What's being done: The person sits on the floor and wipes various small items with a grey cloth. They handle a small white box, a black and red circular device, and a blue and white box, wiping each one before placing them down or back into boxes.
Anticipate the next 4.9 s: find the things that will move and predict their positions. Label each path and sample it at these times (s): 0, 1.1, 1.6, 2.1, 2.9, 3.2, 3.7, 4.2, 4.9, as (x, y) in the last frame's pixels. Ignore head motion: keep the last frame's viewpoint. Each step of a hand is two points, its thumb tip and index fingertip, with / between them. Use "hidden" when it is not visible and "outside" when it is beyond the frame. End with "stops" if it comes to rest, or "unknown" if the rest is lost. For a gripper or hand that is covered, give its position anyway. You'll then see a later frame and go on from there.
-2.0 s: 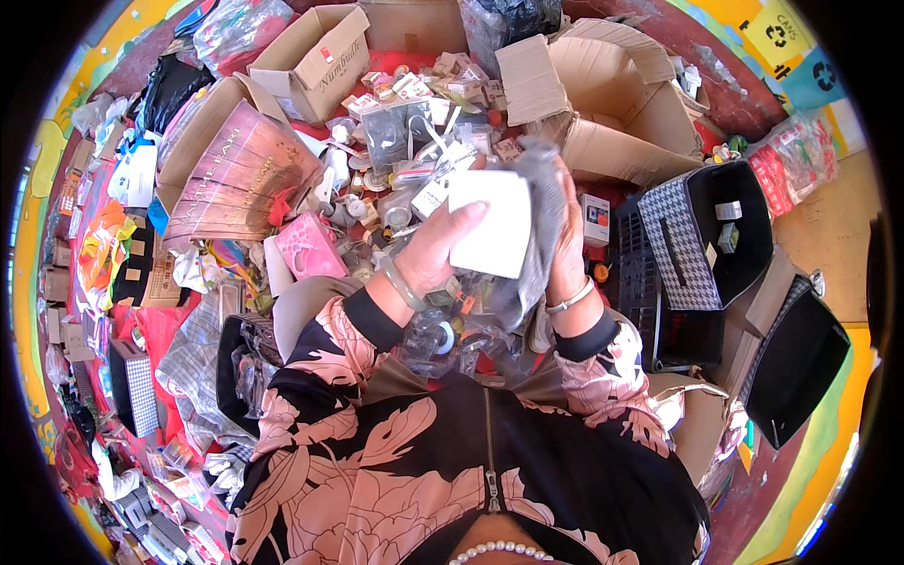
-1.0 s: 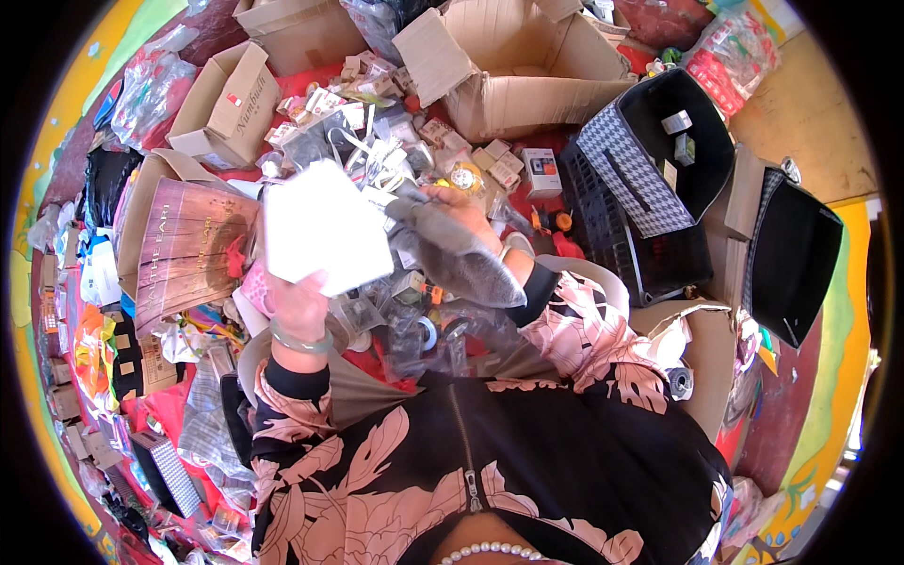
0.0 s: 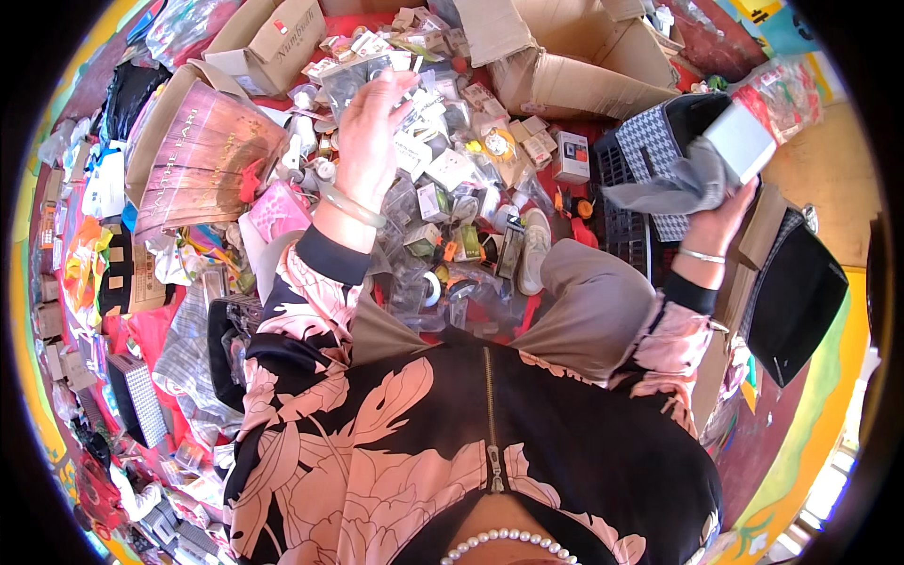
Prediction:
grey cloth: (681, 186) (644, 138) (443, 186) (453, 171) (515, 178) (582, 95) (429, 103) (524, 115) (436, 126)
small white box: (739, 141) hidden (703, 188) stops
blue and white LED box: (410, 153) (410, 153) (399, 149) (394, 121) (424, 80) (394, 74) (397, 129) (465, 130) (438, 159)
left hand: (389, 76)/(408, 71) (305, 96)/(325, 93) (255, 118)/(268, 126) (290, 110)/(303, 113) (413, 96)/(433, 78) (399, 89)/(410, 74) (439, 121)/(437, 97) (471, 204)/(449, 112) (458, 196)/(444, 118)
right hand: (755, 178)/(728, 150) (664, 109)/(653, 104) (419, 173)/(437, 131) (432, 133)/(438, 130) (532, 104)/(506, 98) (628, 85)/(621, 67) (451, 124)/(457, 76) (531, 85)/(532, 88) (458, 159)/(461, 104)

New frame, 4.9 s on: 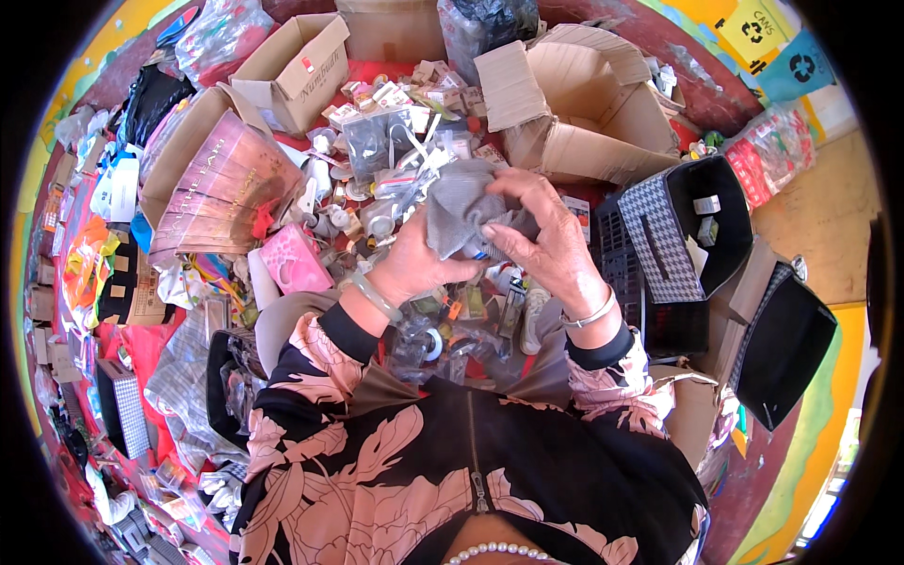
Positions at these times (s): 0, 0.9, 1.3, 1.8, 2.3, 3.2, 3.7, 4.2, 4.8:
grey cloth: (469, 206) (586, 194) (518, 182) (571, 187) (501, 192) (524, 258) (500, 264) (504, 262) (518, 189)
blue and white LED box: (480, 249) (480, 208) (480, 223) (474, 200) (469, 202) (513, 240) (490, 196) (464, 233) (510, 258)
left hand: (479, 269)/(471, 193) (453, 249)/(449, 173) (456, 222)/(479, 198) (412, 195)/(474, 191) (480, 225)/(458, 171) (487, 275)/(480, 190) (498, 242)/(461, 151) (469, 245)/(475, 184) (490, 289)/(496, 209)
right hand: (487, 239)/(492, 187) (614, 173)/(583, 157) (520, 194)/(531, 159) (599, 165)/(568, 148) (520, 187)/(529, 159) (518, 185)/(508, 189) (535, 179)/(510, 176) (544, 248)/(517, 182) (538, 180)/(521, 189)

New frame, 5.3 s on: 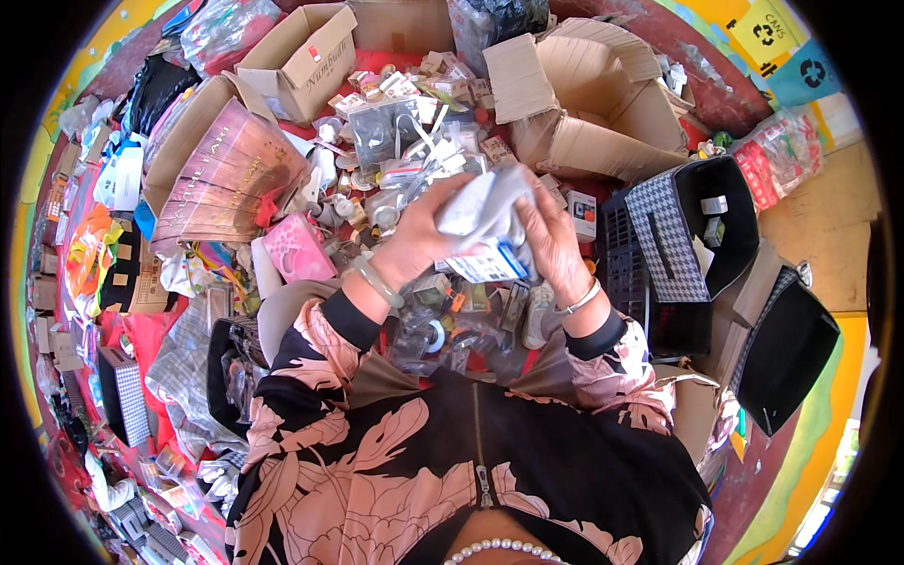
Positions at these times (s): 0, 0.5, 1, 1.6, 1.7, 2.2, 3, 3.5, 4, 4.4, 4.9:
grey cloth: (489, 209) (523, 158) (494, 219) (527, 185) (543, 203) (479, 213) (543, 234) (565, 197) (571, 190) (466, 217) (534, 214)
blue and white LED box: (483, 254) (513, 231) (470, 199) (507, 247) (496, 236) (499, 217) (504, 185) (439, 174) (455, 200) (437, 233) (464, 217)
left hand: (482, 255)/(477, 179) (495, 277)/(485, 170) (480, 225)/(470, 171) (497, 279)/(499, 198) (487, 266)/(484, 190) (485, 251)/(487, 197) (494, 257)/(455, 139) (382, 178)/(420, 139) (401, 173)/(445, 159) (419, 189)/(461, 169) (407, 189)/(458, 151)
right hand: (519, 199)/(516, 172) (529, 197)/(501, 190) (517, 214)/(514, 164) (542, 168)/(522, 181) (557, 162)/(528, 167) (497, 201)/(501, 188) (556, 177)/(521, 159) (564, 190)/(567, 172) (602, 168)/(593, 151) (463, 243)/(463, 178) (552, 174)/(531, 164)

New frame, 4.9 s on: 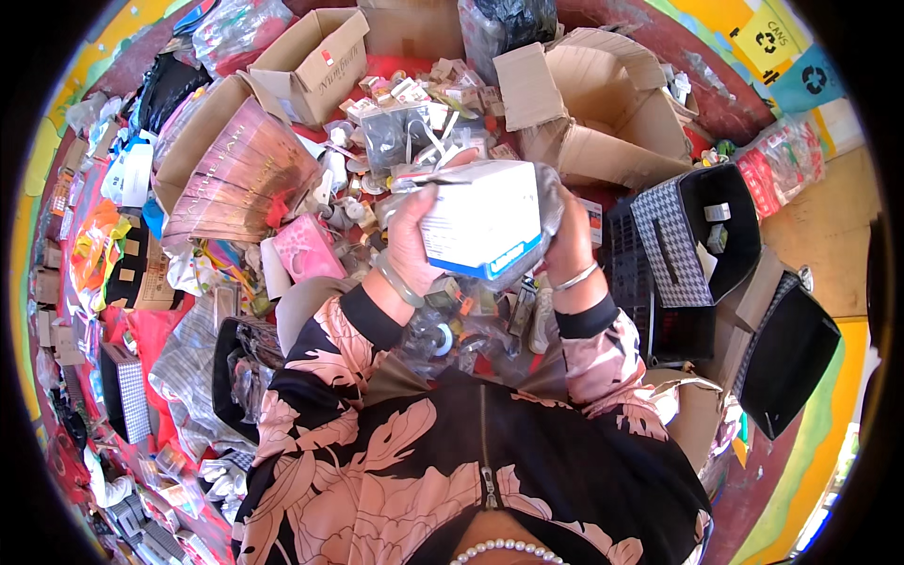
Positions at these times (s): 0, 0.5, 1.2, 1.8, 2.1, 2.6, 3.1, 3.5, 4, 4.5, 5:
grey cloth: (545, 219) (529, 193) (478, 193) (608, 186) (537, 176) (562, 189) (516, 200) (490, 198) (565, 203) (481, 184) (496, 175)
blue and white LED box: (482, 219) (484, 227) (450, 201) (475, 193) (485, 220) (504, 213) (494, 223) (470, 218) (465, 189) (448, 206) (456, 205)
left hand: (429, 190)/(476, 156) (460, 195)/(482, 163) (434, 173)/(482, 166) (409, 168)/(454, 154) (477, 213)/(473, 151) (502, 261)/(471, 149) (507, 257)/(476, 151) (500, 253)/(461, 144) (469, 210)/(429, 126) (431, 170)/(456, 157) (428, 167)/(456, 153)
right hand: (563, 180)/(543, 171) (541, 173)/(520, 158) (481, 234)/(501, 162) (651, 163)/(620, 147) (559, 174)/(534, 159) (585, 168)/(562, 160) (510, 210)/(511, 172) (502, 225)/(504, 178) (605, 175)/(589, 167) (510, 229)/(495, 180) (510, 218)/(511, 168)

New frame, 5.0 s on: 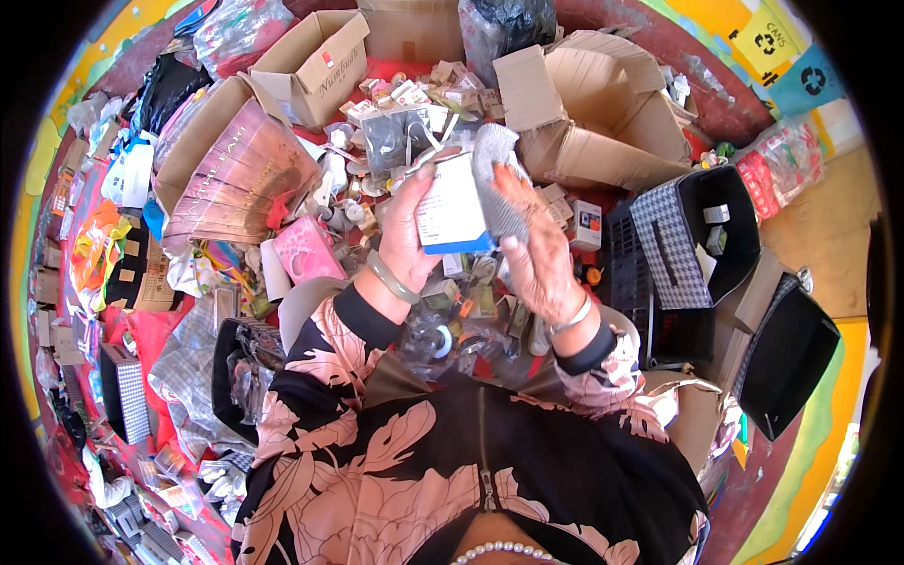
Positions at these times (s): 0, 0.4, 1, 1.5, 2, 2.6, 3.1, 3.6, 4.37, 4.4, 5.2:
grey cloth: (496, 177) (561, 192) (509, 261) (571, 271) (574, 214) (522, 216) (560, 227) (528, 305) (753, 326) (754, 326) (691, 277)
blue and white LED box: (455, 206) (451, 177) (483, 195) (527, 204) (502, 196) (493, 190) (488, 182) (494, 167) (817, 298) (816, 296) (671, 219)
left hand: (427, 168)/(455, 154) (393, 155)/(441, 146) (453, 171)/(494, 178) (498, 203)/(497, 172) (444, 168)/(505, 166) (454, 168)/(500, 167) (421, 162)/(487, 150) (428, 160)/(479, 142) (492, 196)/(509, 188) (492, 197)/(509, 191) (508, 228)/(510, 223)
right hand: (510, 219)/(510, 169) (601, 173)/(577, 162) (507, 218)/(530, 162) (563, 208)/(541, 186) (591, 181)/(571, 156) (530, 200)/(531, 163) (588, 194)/(578, 171) (503, 259)/(553, 170) (807, 314)/(800, 302) (808, 311)/(801, 300) (689, 228)/(685, 237)

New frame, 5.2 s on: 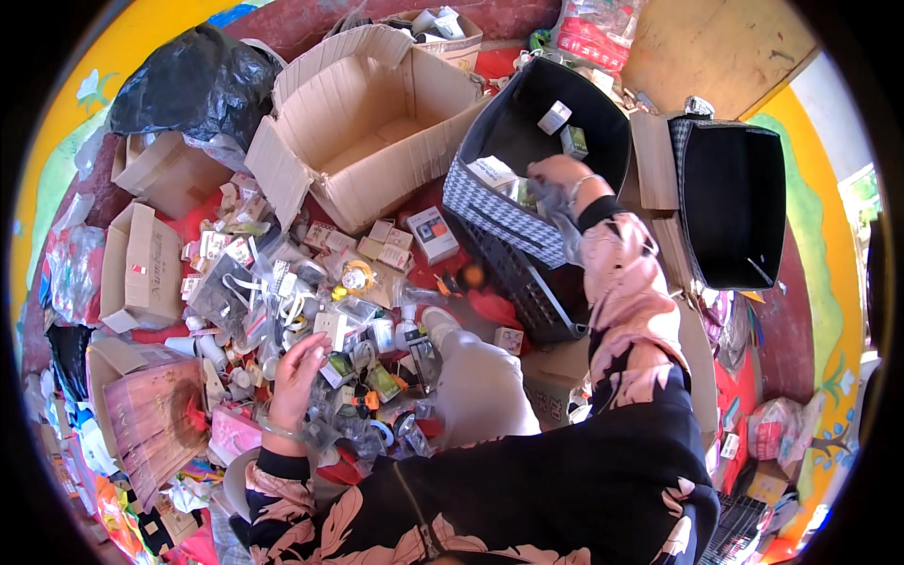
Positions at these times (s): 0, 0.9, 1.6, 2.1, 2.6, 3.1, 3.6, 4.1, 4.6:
grey cloth: (557, 212) (473, 275) (387, 335) (307, 391) (342, 435) (350, 341) (353, 358) (315, 432) outside
white square wall socket: (329, 329) (329, 329) (317, 338) (221, 376) (175, 475) (210, 547) outside outside outside
left hand: (314, 355)/(319, 341) (213, 380)/(224, 366) (169, 413)/(176, 394) (191, 414)/(198, 368) (185, 447)/(195, 383) (207, 516)/(208, 462) (285, 564)/(285, 525) outside/(255, 542) (260, 551)/(260, 516)
right hand: (517, 168)/(521, 177) (450, 261)/(441, 267) (343, 348)/(335, 300) (279, 374)/(265, 293) (298, 396)/(283, 358) (332, 305)/(324, 292) (329, 322)/(343, 316) (259, 393)/(261, 394) outside

